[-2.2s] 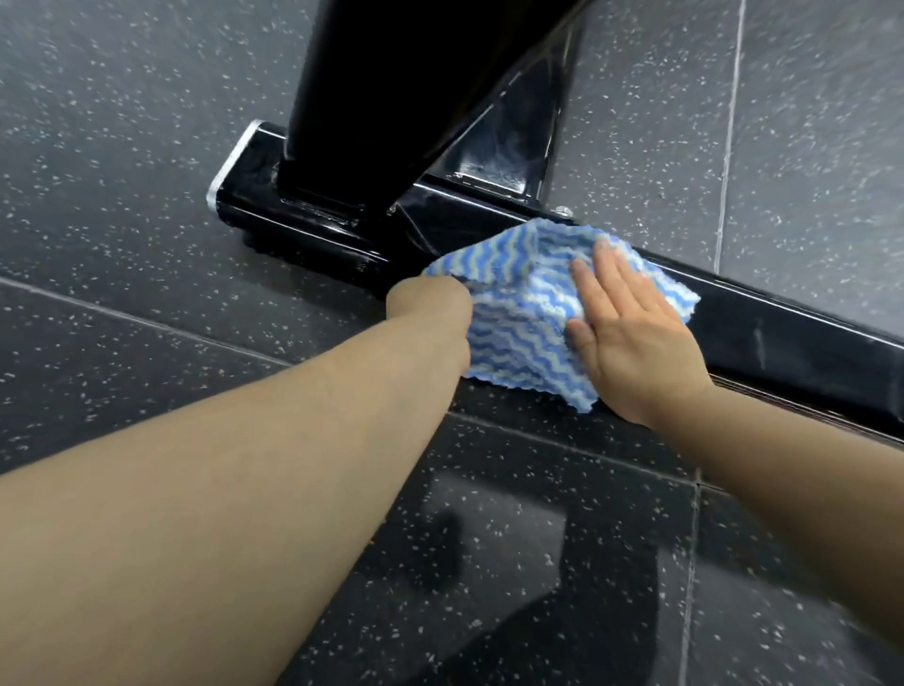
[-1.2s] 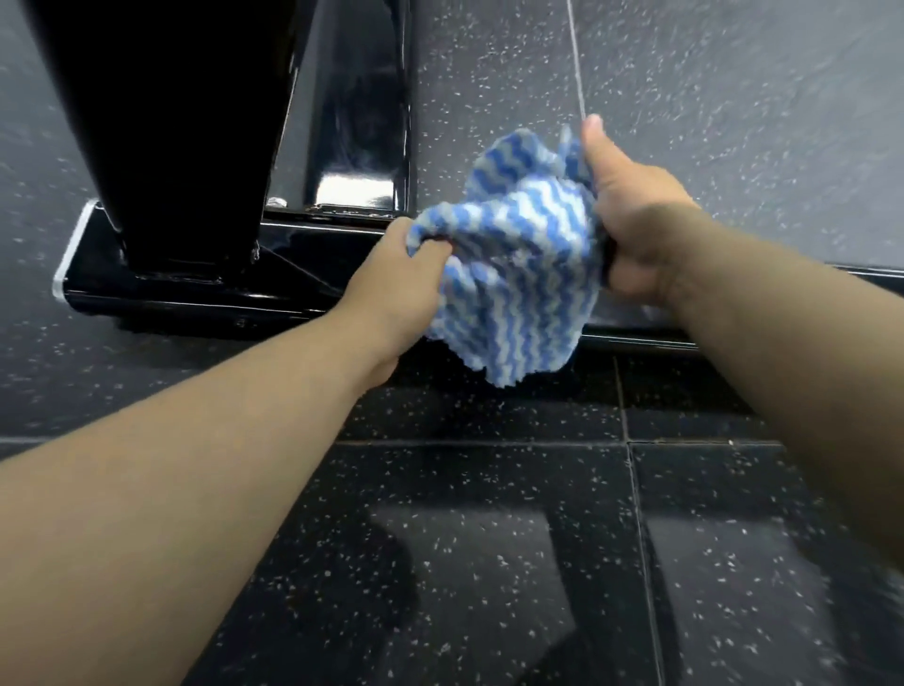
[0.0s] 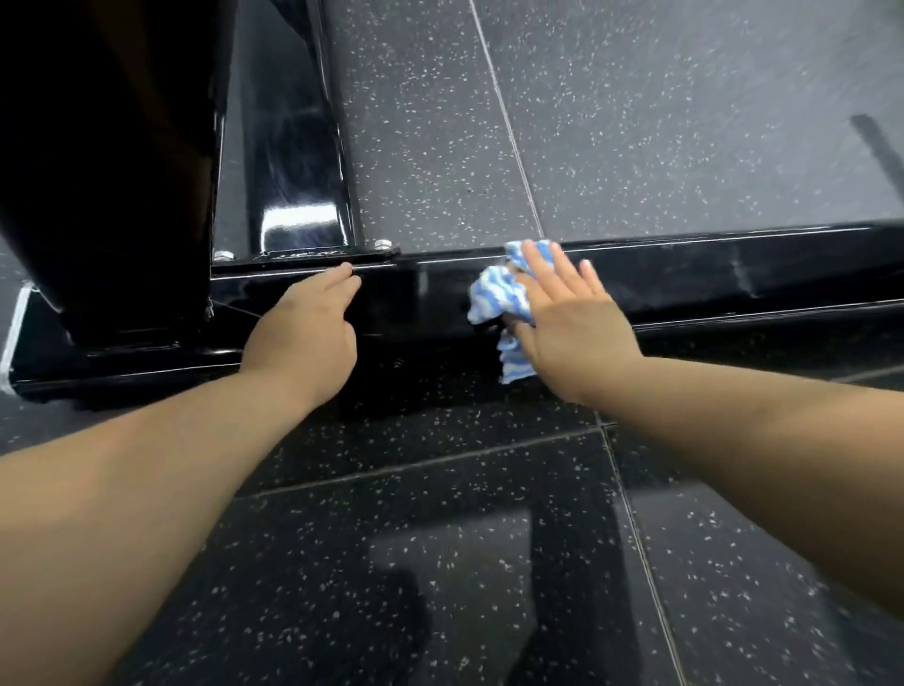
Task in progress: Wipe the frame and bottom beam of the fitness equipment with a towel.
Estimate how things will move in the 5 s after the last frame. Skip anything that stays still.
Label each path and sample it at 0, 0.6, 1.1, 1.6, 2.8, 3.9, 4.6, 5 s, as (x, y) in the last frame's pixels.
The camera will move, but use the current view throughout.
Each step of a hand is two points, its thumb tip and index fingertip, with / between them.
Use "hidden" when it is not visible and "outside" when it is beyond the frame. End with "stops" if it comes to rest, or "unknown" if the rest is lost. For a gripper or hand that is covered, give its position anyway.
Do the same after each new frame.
blue and white wavy-striped towel: (510, 300) (561, 290) (432, 267) (480, 267) (510, 320) (684, 263) (732, 246) (810, 264)
left hand: (334, 312)/(357, 264) (368, 302)/(392, 250) (394, 306)/(409, 249) (370, 316)/(403, 242) (358, 306)/(379, 252) (585, 292)/(574, 239) (590, 291)/(579, 233) (609, 284)/(600, 228)
right hand: (512, 309)/(515, 259) (571, 299)/(568, 256) (438, 245)/(445, 240) (483, 233)/(492, 241) (537, 346)/(521, 283) (663, 276)/(710, 221) (722, 260)/(765, 220) (809, 276)/(837, 231)

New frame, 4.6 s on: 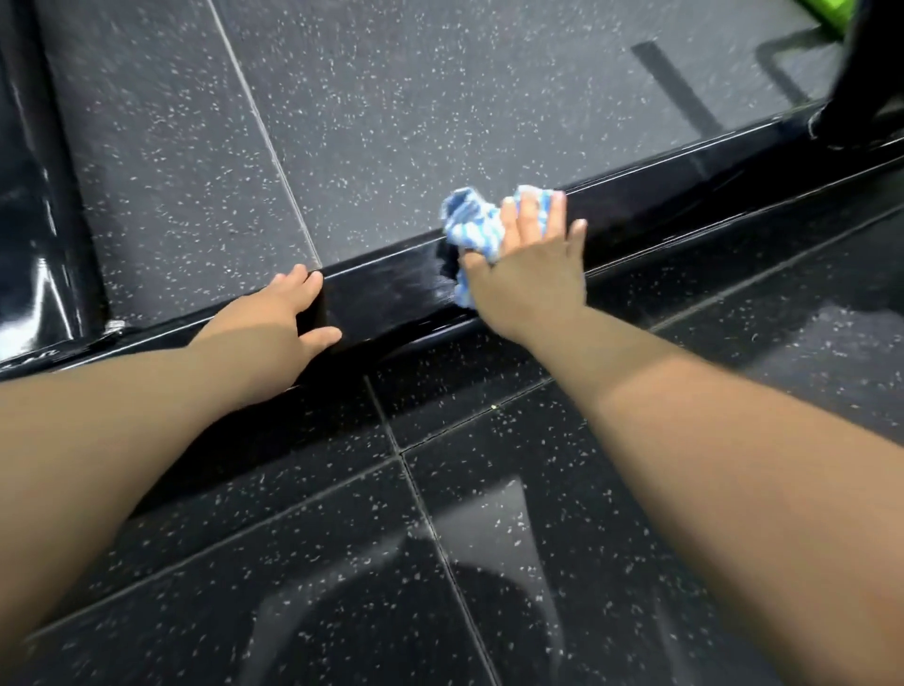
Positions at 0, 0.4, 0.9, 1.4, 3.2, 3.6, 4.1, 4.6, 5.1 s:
blue and white wavy-striped towel: (486, 231) (575, 226) (505, 224) (434, 234) (548, 310) (477, 347) (564, 230) (637, 197) (626, 220)
left hand: (336, 321)/(319, 260) (349, 310)/(335, 250) (357, 292)/(354, 250) (336, 292)/(344, 258) (373, 278)/(433, 237) (363, 292)/(427, 238) (494, 225)/(527, 189) (596, 221)/(639, 201) (577, 236)/(575, 224)
right hand: (473, 249)/(514, 194) (571, 241)/(594, 184) (496, 218)/(489, 192) (405, 216)/(417, 223) (561, 295)/(558, 289) (503, 314)/(511, 315) (569, 240)/(576, 192) (601, 236)/(681, 146) (743, 217)/(782, 186)

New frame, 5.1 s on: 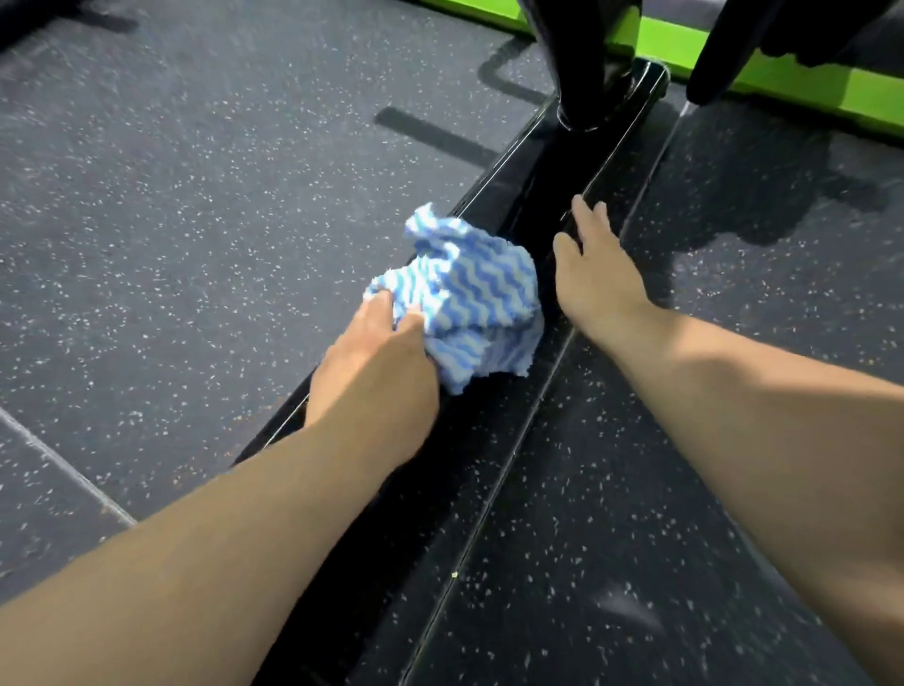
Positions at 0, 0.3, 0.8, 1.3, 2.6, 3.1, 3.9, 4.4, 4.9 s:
blue and white wavy-striped towel: (459, 297) (491, 245) (453, 305) (521, 230) (519, 252) (528, 213) (563, 194) (561, 188) (577, 191)
left hand: (421, 341)/(414, 324) (481, 233)/(451, 206) (453, 287)/(408, 249) (542, 245)/(470, 188) (535, 286)/(478, 203) (547, 213)/(477, 165) (564, 193)/(573, 163) (587, 147)/(588, 147) (525, 90)/(542, 101)
right hand: (559, 233)/(573, 187) (541, 261)/(567, 220) (539, 265)/(563, 220) (609, 276)/(609, 234) (612, 275)/(608, 236) (614, 191)/(601, 153) (625, 165)/(603, 143) (575, 172)/(566, 144) (602, 161)/(610, 136)

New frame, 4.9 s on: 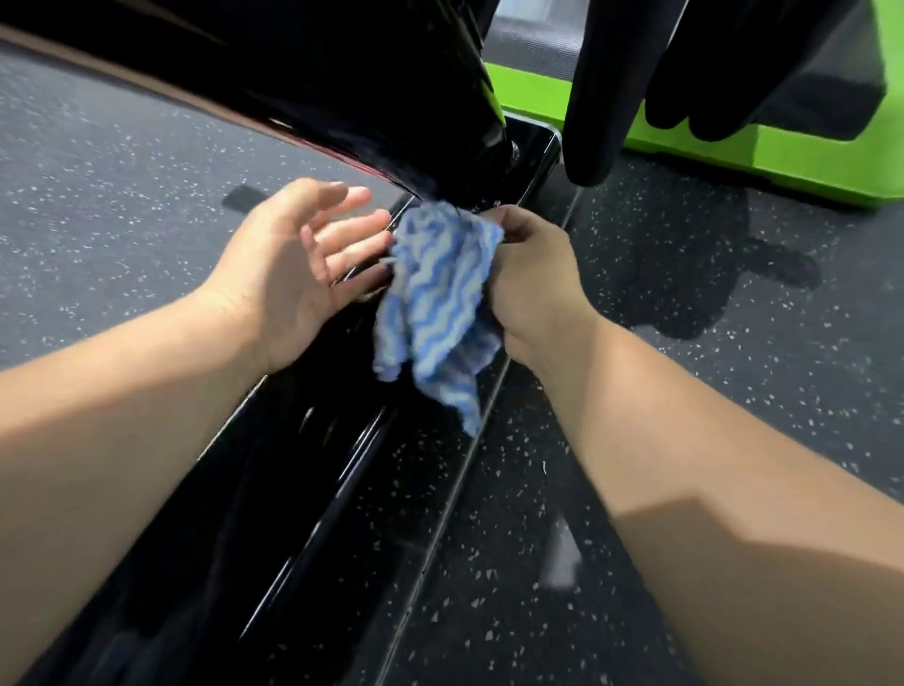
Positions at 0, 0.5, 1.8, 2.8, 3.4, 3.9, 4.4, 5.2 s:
blue and white wavy-striped towel: (441, 304) (445, 224) (420, 241) (448, 361) outside hidden hidden hidden
left hand: (344, 187)/(374, 197) (375, 246)/(398, 238) (442, 269)/(432, 216) (410, 337)/(390, 352) outside/(881, 621) unknown
right hand: (471, 261)/(467, 238) (471, 235)/(474, 193) (440, 283)/(433, 208) (473, 369)/(438, 350) outside unknown

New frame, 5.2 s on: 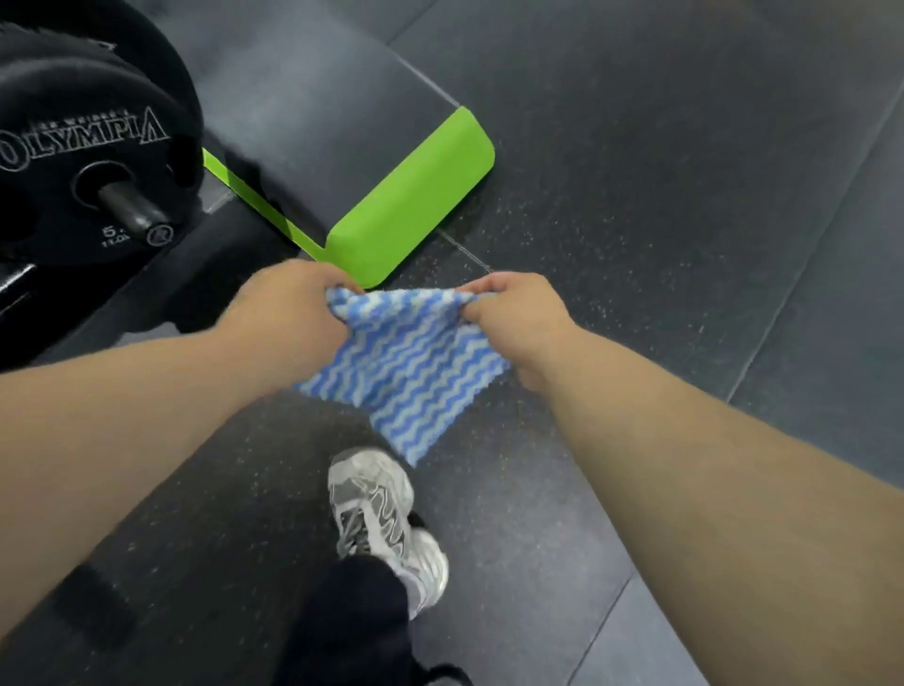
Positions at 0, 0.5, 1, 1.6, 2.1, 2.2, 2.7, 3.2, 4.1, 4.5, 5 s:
blue and white wavy-striped towel: (407, 356) (437, 75) outside (145, 13) (85, 152) (96, 165) (99, 174) (93, 179) (117, 147) (93, 142) (110, 136)
left hand: (342, 315)/(364, 301) (414, 53)/(441, 62) outside (187, 43)/(181, 51) (180, 139)/(181, 156) (182, 142)/(179, 157) (169, 169)/(138, 194) (172, 173)/(142, 197) (179, 164)/(181, 178) (157, 168)/(129, 191) (174, 171)/(147, 201)
right hand: (457, 313)/(449, 304) (420, 60)/(411, 83) outside (161, 13)/(146, 6) (94, 142)/(77, 157) (122, 158)/(110, 174) (107, 169)/(87, 176) (115, 177)/(109, 193) (133, 140)/(143, 132) (101, 134)/(103, 118) (127, 139)/(112, 126)

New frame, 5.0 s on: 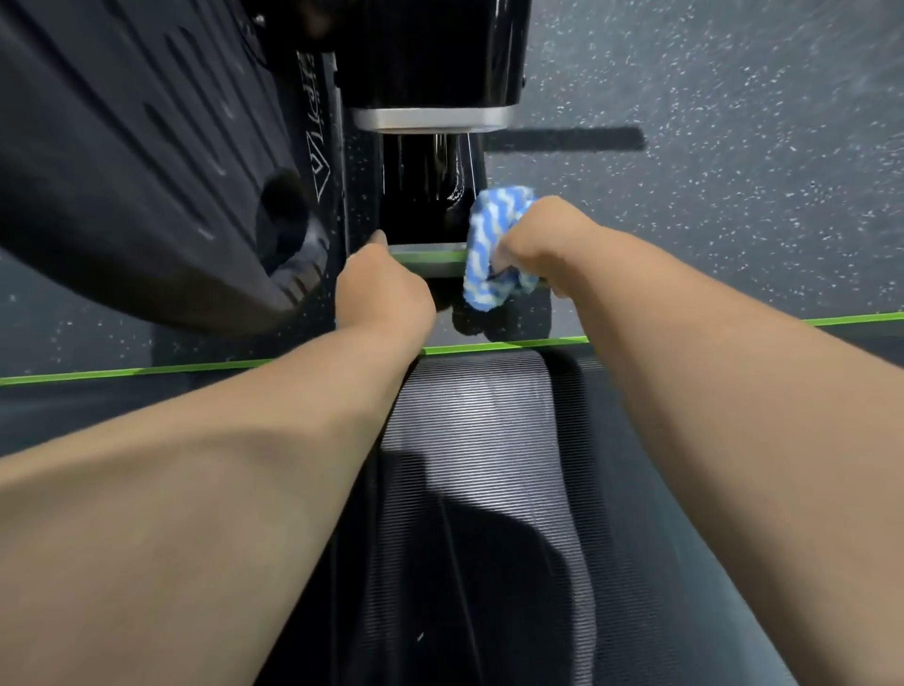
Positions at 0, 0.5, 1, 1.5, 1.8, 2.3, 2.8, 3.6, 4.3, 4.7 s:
blue and white wavy-striped towel: (494, 245) (451, 245) (478, 269) (515, 256) (504, 255) (485, 254) outside outside outside outside
left hand: (379, 286)/(367, 224) (377, 286)/(364, 231) (381, 284)/(364, 230) (386, 291)/(384, 228) unknown
right hand: (496, 274)/(503, 254) (465, 257)/(493, 212) (515, 273)/(517, 275) (541, 262)/(537, 260) unknown

